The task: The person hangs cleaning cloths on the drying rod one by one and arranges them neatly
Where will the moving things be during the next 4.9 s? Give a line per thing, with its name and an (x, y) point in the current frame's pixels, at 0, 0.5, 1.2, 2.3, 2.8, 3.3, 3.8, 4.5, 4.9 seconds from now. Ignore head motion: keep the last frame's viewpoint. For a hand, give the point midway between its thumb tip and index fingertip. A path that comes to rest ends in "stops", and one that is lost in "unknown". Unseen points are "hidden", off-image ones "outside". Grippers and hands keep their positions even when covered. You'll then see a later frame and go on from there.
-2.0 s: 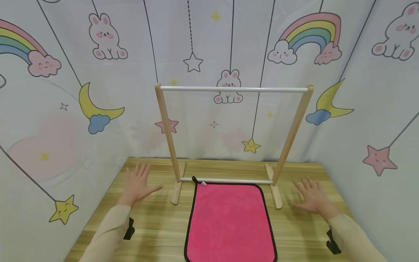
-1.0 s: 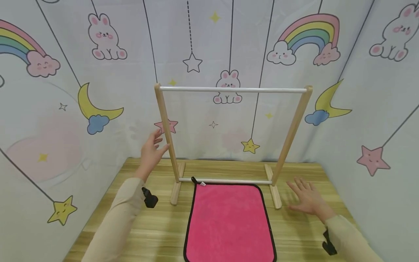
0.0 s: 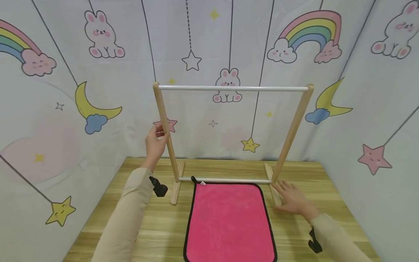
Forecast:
pink cleaning cloth with black trim: (230, 220) (230, 220) (230, 220) (230, 221) (229, 223) (229, 222) (231, 215) (234, 190) (234, 177)
right hand: (268, 193) (243, 192) (224, 190) (219, 202) (220, 203) (220, 199) (222, 189) (225, 172) (225, 162)

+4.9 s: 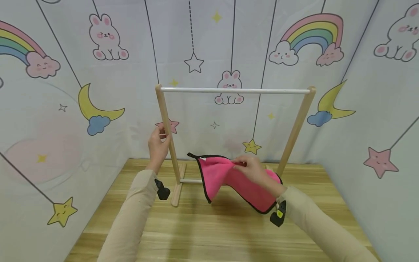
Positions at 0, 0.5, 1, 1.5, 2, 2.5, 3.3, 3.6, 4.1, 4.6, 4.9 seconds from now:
pink cleaning cloth with black trim: (236, 179) (238, 162) (239, 144) (239, 128) (241, 111) (239, 104) (239, 106) (241, 109) (243, 109) stops
right hand: (227, 164) (231, 143) (234, 122) (233, 101) (234, 81) (233, 76) (237, 91) (242, 90) (243, 91) (247, 86) (249, 91)

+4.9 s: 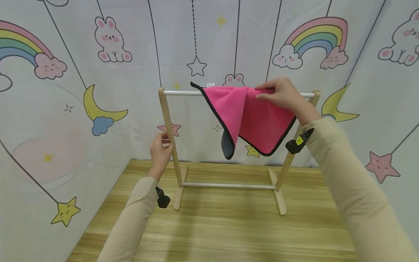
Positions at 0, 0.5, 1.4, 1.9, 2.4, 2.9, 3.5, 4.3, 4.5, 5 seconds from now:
left hand: (168, 137) (195, 128) (203, 115) (188, 99) (187, 103) (188, 103) (188, 100) (190, 103) (191, 108) (191, 124)
right hand: (251, 94) (252, 93) (251, 92) (254, 89) (265, 92) (265, 88) unknown

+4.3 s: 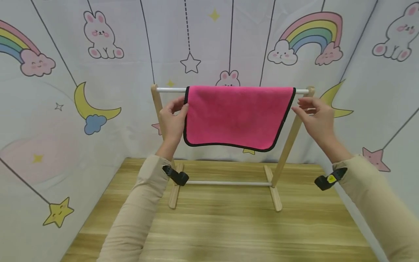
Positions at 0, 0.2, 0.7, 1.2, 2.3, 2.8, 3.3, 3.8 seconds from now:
pink cleaning cloth with black trim: (236, 114) (237, 112) (236, 113) (240, 108) (229, 106) stops
left hand: (184, 101) (185, 106) (186, 122) (184, 108) (176, 115) (179, 122) stops
right hand: (289, 104) (283, 118) (276, 124) (290, 99) (275, 109) (273, 119) stops

